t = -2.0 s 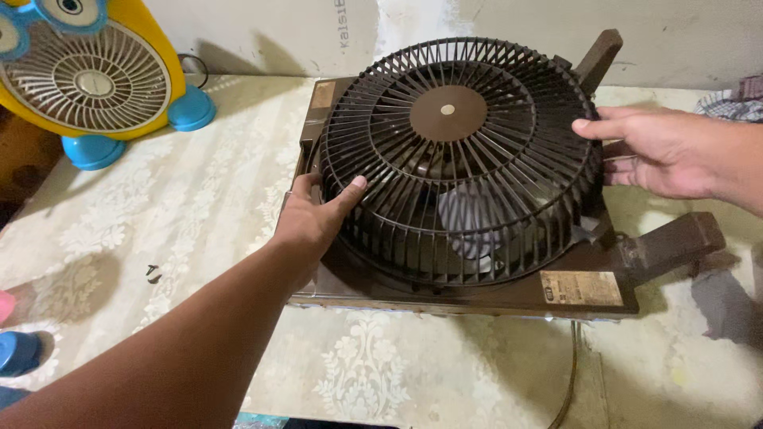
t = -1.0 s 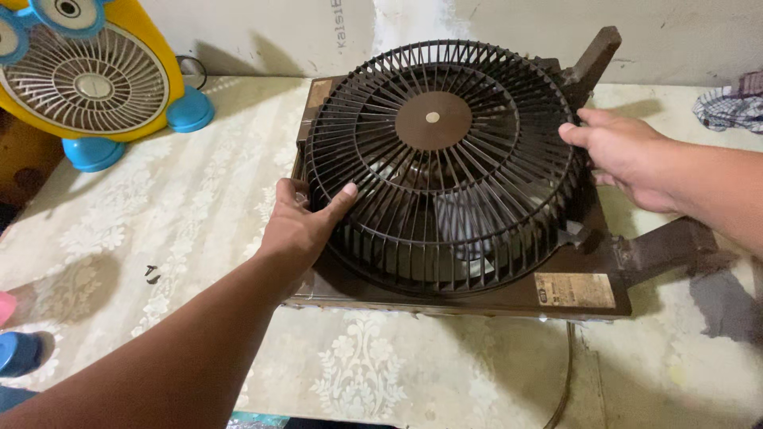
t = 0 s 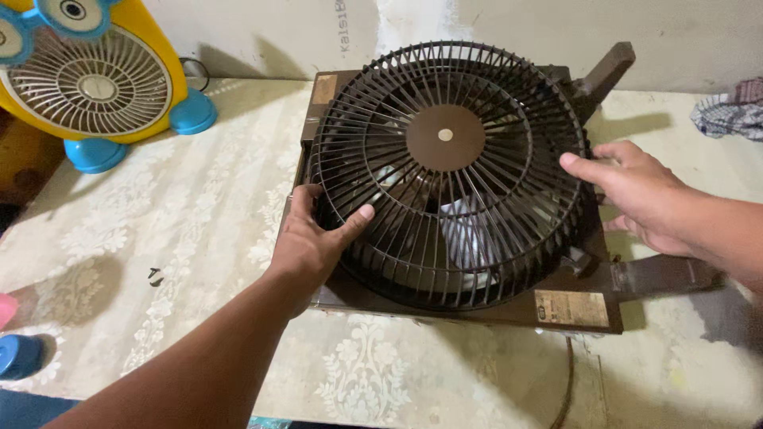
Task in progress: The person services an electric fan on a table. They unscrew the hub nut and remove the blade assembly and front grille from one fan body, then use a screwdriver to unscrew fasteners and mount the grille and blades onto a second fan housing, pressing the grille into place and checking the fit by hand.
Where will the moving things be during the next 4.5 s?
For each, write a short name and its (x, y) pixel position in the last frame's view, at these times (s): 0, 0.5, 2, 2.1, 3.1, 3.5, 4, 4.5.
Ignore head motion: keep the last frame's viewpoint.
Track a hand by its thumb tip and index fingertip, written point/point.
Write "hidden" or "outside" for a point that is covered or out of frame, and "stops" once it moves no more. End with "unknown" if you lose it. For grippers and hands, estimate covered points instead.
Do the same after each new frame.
round dark brown fan grille: (447, 161) (446, 160) (442, 167) (442, 167) (442, 175) (448, 180) (457, 193) (458, 203)
square brown fan housing with feet: (453, 198) (451, 197) (440, 196) (442, 198) (442, 198) (449, 200) (447, 210) (446, 222)
left hand: (371, 211)/(328, 191) (368, 196)/(315, 188) (350, 169)/(307, 163) (352, 177)/(303, 160) (361, 184)/(312, 150) (362, 183)/(313, 164) (346, 117)/(326, 137) (339, 121)/(331, 119)
right hand: (565, 161)/(602, 155) (571, 153)/(591, 153) (564, 150)/(572, 171) (566, 147)/(583, 151) (509, 129)/(512, 81) (441, 150)/(470, 98) (448, 140)/(479, 121) (455, 148)/(486, 133)

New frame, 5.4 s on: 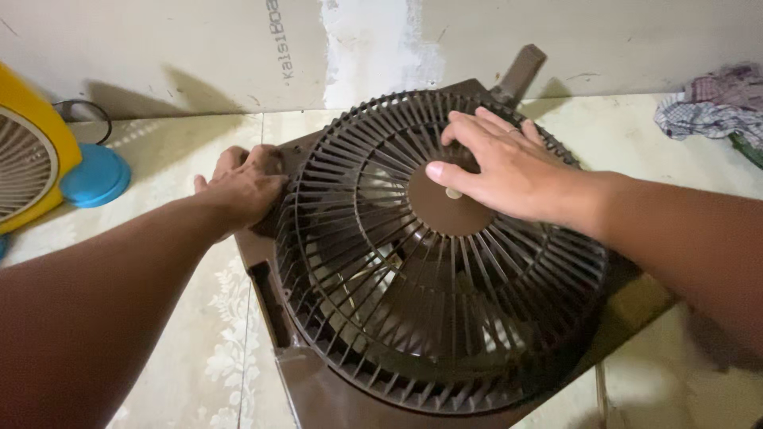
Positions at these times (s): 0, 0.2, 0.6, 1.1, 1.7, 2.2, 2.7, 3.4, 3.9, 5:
round dark brown fan grille: (447, 229) (443, 225) (447, 218) (453, 215) (459, 213) (464, 210) (461, 211) (462, 210) (459, 209) (441, 204)
square brown fan housing with feet: (439, 256) (434, 255) (434, 247) (435, 251) (437, 253) (438, 248) (430, 243) (431, 246) (431, 242) (432, 255)
left hand: (285, 175)/(272, 151) (280, 195)/(264, 171) (281, 208)/(256, 180) (290, 252)/(267, 235) (303, 252)/(275, 228) (298, 241)/(276, 223) (303, 257)/(281, 230) (309, 259)/(291, 232) (285, 225)/(281, 235) (390, 254)/(319, 176)
right hand: (432, 170)/(448, 142) (420, 174)/(429, 145) (419, 177)/(416, 144) (373, 231)/(417, 148) (379, 248)/(421, 139) (383, 287)/(403, 181) (415, 360)/(365, 231) (416, 350)/(366, 236) (414, 356)/(361, 238) (485, 219)/(496, 157)

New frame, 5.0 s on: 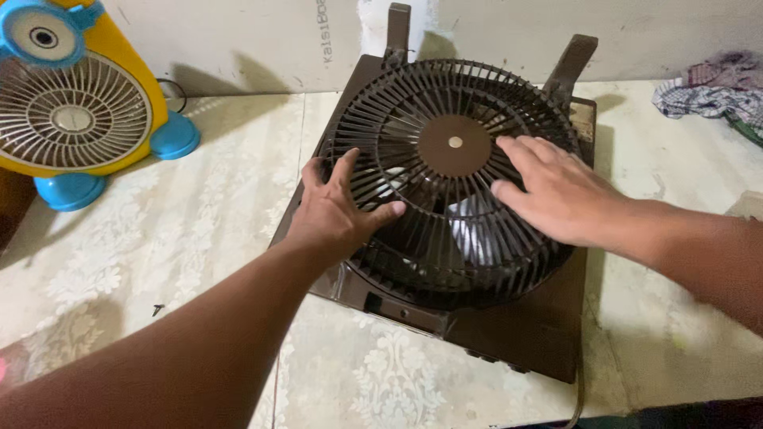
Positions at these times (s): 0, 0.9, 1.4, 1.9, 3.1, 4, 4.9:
round dark brown fan grille: (453, 170) (438, 173) (433, 173) (437, 178) (435, 179) (439, 161) (439, 161)
square brown fan housing with feet: (444, 212) (438, 205) (448, 197) (451, 198) (441, 198) stops
left hand: (406, 209)/(348, 146) (428, 200)/(407, 144) (439, 161)/(385, 134) (467, 233)/(422, 142) (475, 230)/(431, 142) (350, 144)/(350, 151) (181, 263)/(188, 253)
right hand: (492, 186)/(504, 133) (492, 202)/(480, 177) (502, 200)/(507, 168) (494, 201)/(518, 121) (499, 205)/(517, 134) (400, 146)/(402, 150) (237, 239)/(251, 241)

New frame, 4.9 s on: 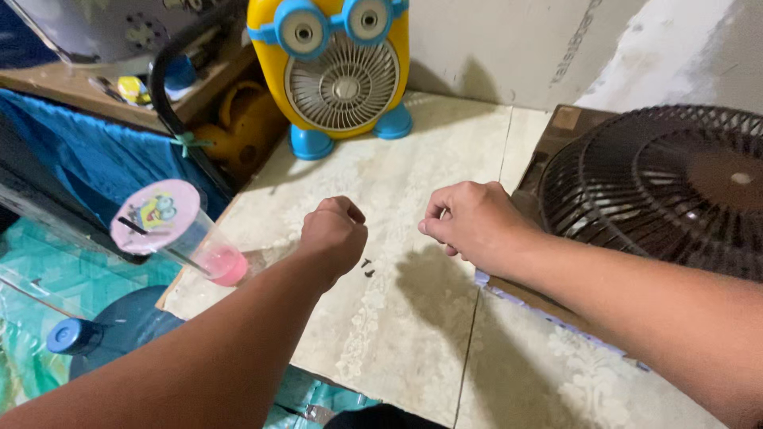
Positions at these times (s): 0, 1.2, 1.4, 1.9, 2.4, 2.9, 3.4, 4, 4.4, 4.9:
small dark screw: (366, 262) (423, 198) (469, 160) hidden hidden hidden hidden hidden hidden hidden
left hand: (354, 230)/(359, 223) (423, 203)/(417, 196) (457, 174)/(453, 168) (576, 153)/(582, 155) outside outside outside outside outside outside
right hand: (422, 226)/(430, 232) (451, 216)/(456, 223) (485, 191)/(485, 195) (647, 100)/(636, 148) outside outside outside outside outside outside

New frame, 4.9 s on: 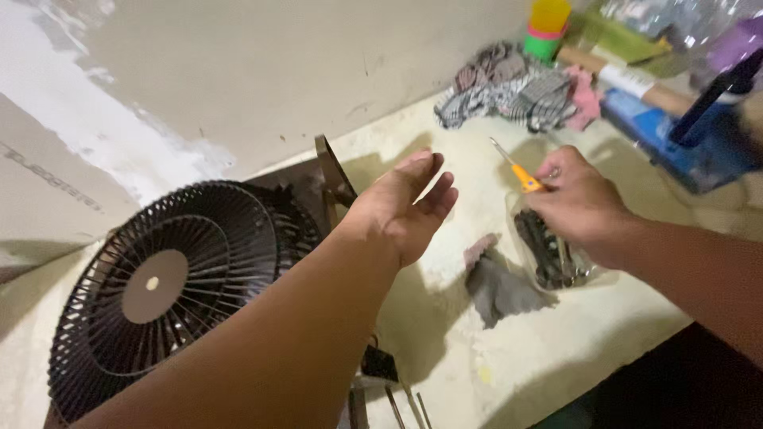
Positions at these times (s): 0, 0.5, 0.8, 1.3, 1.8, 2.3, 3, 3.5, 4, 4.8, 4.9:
round dark brown fan grille: (173, 296) (173, 296) (173, 296) (173, 296) (173, 296) (173, 296) (173, 296) (203, 299) (196, 300) (199, 309) (198, 308)
small dark screw: hidden (332, 103) (250, 76) (38, 41) outside outside outside (235, 59) (312, 160) (348, 239) (352, 248)
orange-handled screwdriver: (531, 184) (405, 145) (276, 135) outside outside outside (135, 100) (331, 142) (399, 202) (422, 246) (419, 247)
left hand: (423, 158)/(430, 154) (322, 106)/(327, 101) (239, 88)/(249, 80) (22, 60)/(48, 52) outside outside (116, 104)/(170, 105) (310, 270)/(290, 237) (310, 294)/(283, 244) (324, 309)/(272, 241) (324, 309)/(264, 245)
right hand: (531, 198)/(545, 176) (403, 139)/(409, 149) (309, 130)/(329, 142) (133, 99)/(158, 138) (62, 196)/(85, 149) (47, 126)/(97, 146) (251, 105)/(255, 110) (377, 147)/(372, 147) (428, 204)/(415, 198) (440, 245)/(435, 246) (434, 245)/(434, 242)

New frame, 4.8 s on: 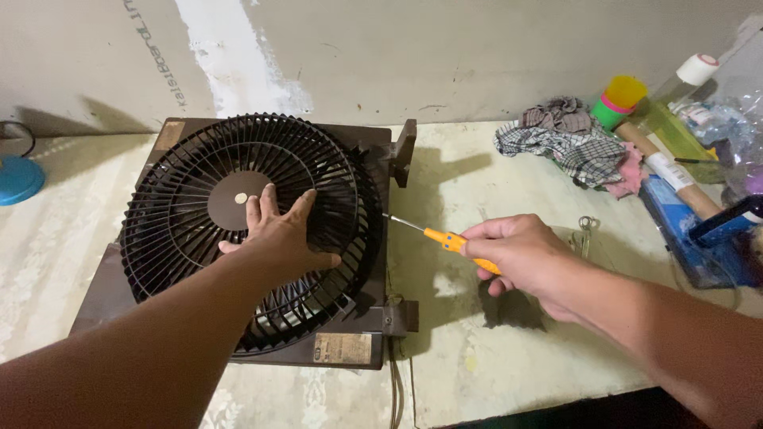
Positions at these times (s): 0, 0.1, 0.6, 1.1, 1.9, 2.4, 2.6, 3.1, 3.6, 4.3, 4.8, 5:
small dark screw: (385, 216) (386, 224) (386, 228) (386, 232) hidden hidden hidden hidden hidden hidden hidden hidden
orange-handled screwdriver: (453, 243) (450, 244) (430, 227) (416, 224) (407, 220) (398, 217) (391, 199) (372, 194) (379, 220) (372, 204) (367, 194) hidden
left hand: (340, 267)/(313, 192) (340, 267)/(305, 193) (342, 270)/(299, 193) (350, 269)/(306, 194) (359, 267)/(312, 191) (361, 273)/(316, 196) (364, 276)/(319, 199) (361, 277)/(316, 197) (358, 276)/(311, 198) stops
right hand: (464, 249)/(457, 249) (459, 247)/(457, 245) (435, 233)/(444, 231) (419, 230)/(428, 220) (409, 226)/(419, 215) (399, 234)/(394, 206) (392, 213)/(390, 187) (370, 209)/(384, 180) (358, 190)/(367, 183) (345, 189)/(365, 173) (362, 205)/(381, 184) (348, 192)/(379, 191)

